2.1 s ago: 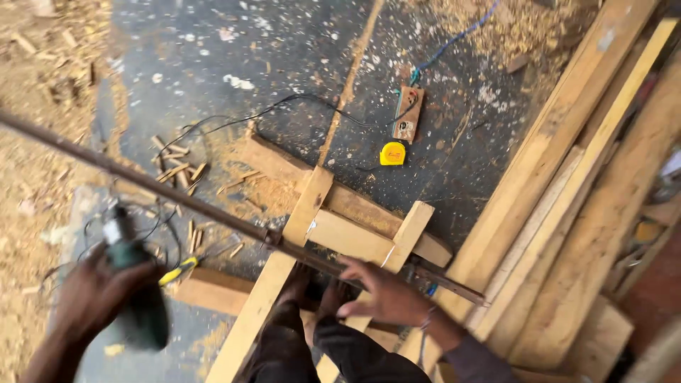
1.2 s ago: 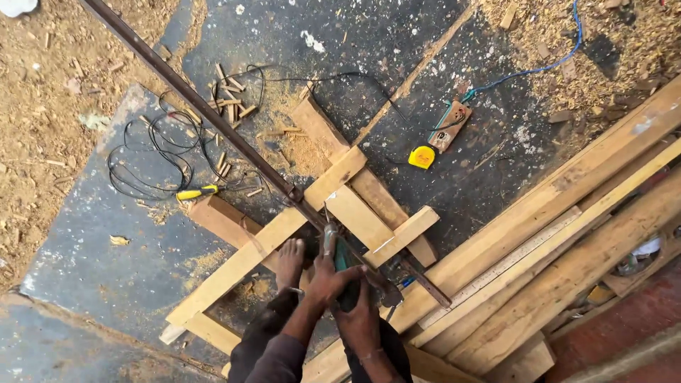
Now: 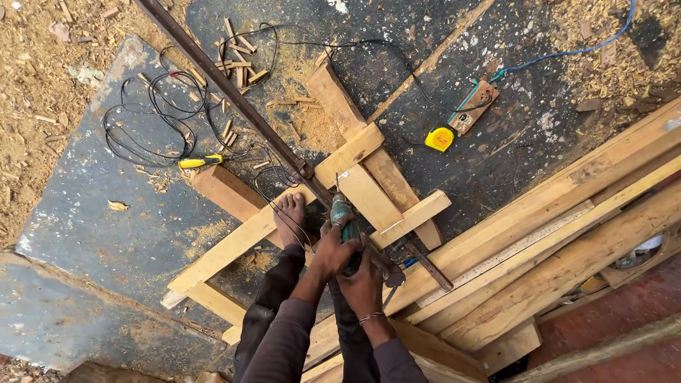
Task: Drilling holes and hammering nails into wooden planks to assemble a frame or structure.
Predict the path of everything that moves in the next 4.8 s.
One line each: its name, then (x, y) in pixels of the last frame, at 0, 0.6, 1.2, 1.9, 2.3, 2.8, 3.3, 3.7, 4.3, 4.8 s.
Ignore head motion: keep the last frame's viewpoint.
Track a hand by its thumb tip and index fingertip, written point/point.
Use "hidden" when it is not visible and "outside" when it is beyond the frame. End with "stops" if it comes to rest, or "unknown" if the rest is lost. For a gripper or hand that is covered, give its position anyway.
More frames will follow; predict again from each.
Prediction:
green corded electric drill: (345, 228) (345, 228) (346, 221) (344, 218) (346, 218) stops
right hand: (333, 270)/(365, 234) (336, 268)/(364, 234) (338, 259)/(366, 229) (335, 257)/(363, 225) (336, 256)/(365, 224) (340, 252)/(363, 225) (339, 253)/(360, 231) (337, 252)/(362, 225) (341, 254)/(366, 227) (342, 249)/(366, 222)

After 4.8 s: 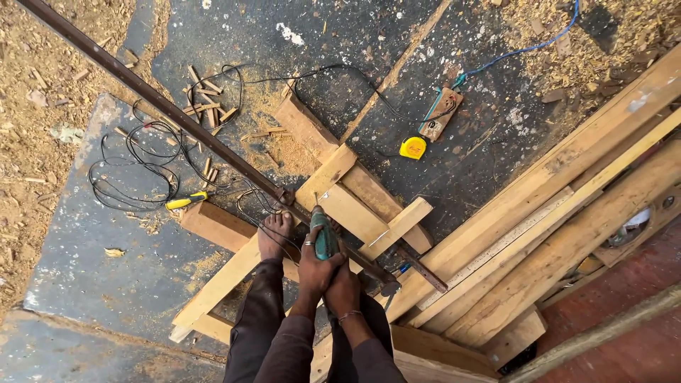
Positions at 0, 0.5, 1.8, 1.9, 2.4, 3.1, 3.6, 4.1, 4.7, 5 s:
left hand: (343, 257)/(319, 228) (342, 255)/(321, 227) (328, 259)/(309, 234) (329, 264)/(309, 238) (333, 268)/(313, 239) (337, 264)/(311, 235) (336, 264)/(309, 234) stops
right hand: (321, 271)/(341, 241) (321, 268)/(340, 239) (316, 277)/(335, 249) (315, 283)/(337, 247) (315, 284)/(338, 249) (311, 286)/(337, 249) (314, 284)/(338, 251) (313, 280)/(339, 252) stops

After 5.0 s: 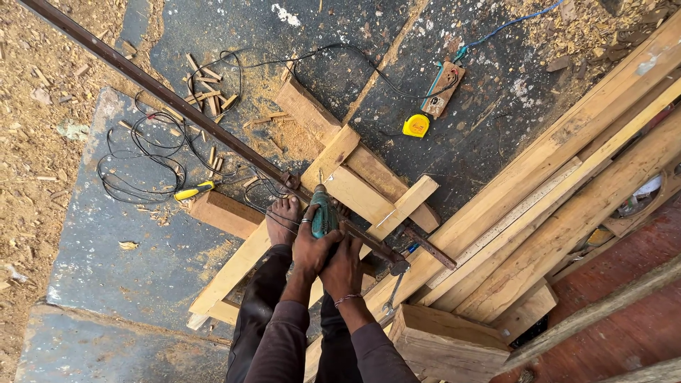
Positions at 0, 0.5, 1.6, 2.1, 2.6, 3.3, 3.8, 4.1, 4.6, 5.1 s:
left hand: (339, 233)/(315, 205) (343, 234)/(312, 198) (344, 233)/(321, 203) (346, 231)/(323, 199) (344, 232)/(322, 202) (345, 232)/(321, 202) (345, 233)/(324, 201) (345, 233)/(323, 201) (345, 233)/(322, 202) (341, 226)/(322, 220)
right hand: (315, 254)/(344, 223) (316, 255)/(343, 225) (324, 249)/(342, 230) (327, 251)/(341, 234) (326, 249)/(343, 225) (324, 249)/(345, 218) (323, 245)/(344, 220) (324, 247)/(344, 221) (323, 248)/(344, 221) (330, 249)/(340, 234)

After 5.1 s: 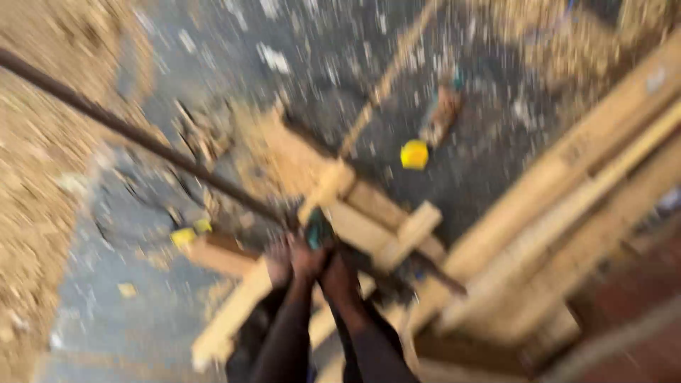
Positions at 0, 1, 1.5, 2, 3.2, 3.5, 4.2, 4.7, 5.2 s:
green corded electric drill: (317, 230) (316, 251) (348, 294) (359, 320) (377, 296) stops
left hand: (332, 249)/(314, 242) (331, 268)/(307, 238) (365, 327)/(341, 282) (373, 353)/(352, 305) (385, 324)/(372, 283) (386, 323)/(373, 282) (386, 322)/(373, 281) (388, 322)/(374, 281) (398, 321)/(379, 281)
right hand: (321, 273)/(331, 257) (313, 292)/(338, 254) (332, 341)/(364, 313) (334, 359)/(369, 337) (354, 324)/(381, 310) (352, 322)/(380, 308) (353, 321)/(381, 308) (354, 321)/(381, 307) (362, 323)/(388, 302)

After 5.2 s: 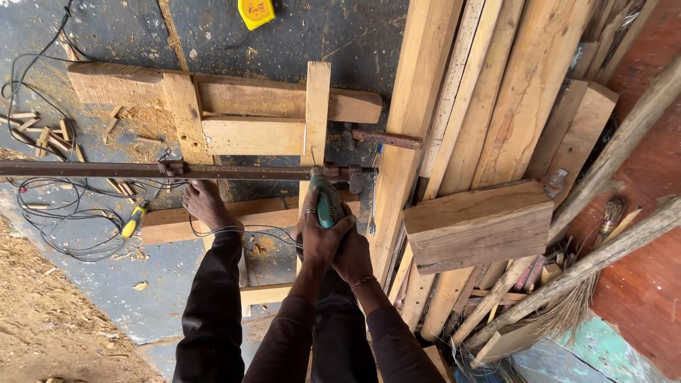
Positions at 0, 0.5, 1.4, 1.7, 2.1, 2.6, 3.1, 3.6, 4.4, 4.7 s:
green corded electric drill: (325, 200) (321, 196) (315, 189) (307, 189) (316, 183) (315, 183) (319, 180) stops
left hand: (355, 219)/(314, 187) (343, 217)/(314, 183) (334, 211)/(303, 177) (328, 214)/(298, 178) (336, 208)/(311, 170) (335, 210)/(310, 174) (337, 208)/(314, 173) stops
right hand: (317, 242)/(343, 202) (309, 238)/(339, 201) (302, 235)/(334, 202) (294, 233)/(325, 202) (302, 227)/(334, 197) (300, 228)/(332, 198) (303, 226)/(337, 193) (305, 227)/(335, 194) (306, 223)/(338, 190) (306, 225)/(340, 190)

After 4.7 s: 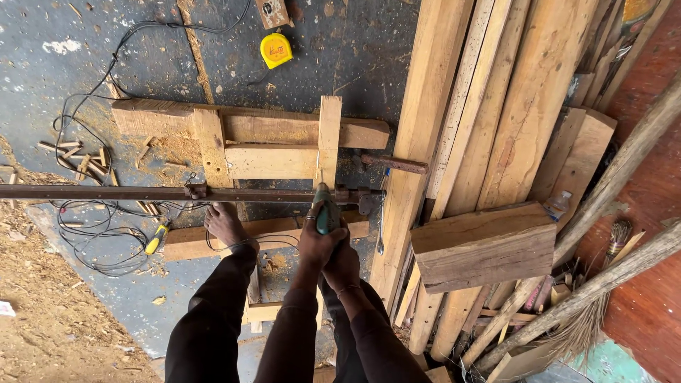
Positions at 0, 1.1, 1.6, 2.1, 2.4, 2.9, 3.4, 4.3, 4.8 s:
left hand: (344, 235)/(321, 204) (350, 228)/(316, 205) (348, 229)/(318, 204) (345, 226)/(320, 203) (347, 226)/(321, 200) (339, 220)/(317, 201) (347, 226)/(320, 202) (342, 220)/(321, 204) (350, 224)/(320, 205)
right hand: (313, 252)/(344, 220) (321, 251)/(347, 219) (319, 252)/(347, 219) (319, 250)/(346, 220) (321, 248)/(346, 216) (320, 250)/(342, 212) (326, 249)/(350, 218) (344, 253)/(345, 208) (340, 255)/(350, 212)

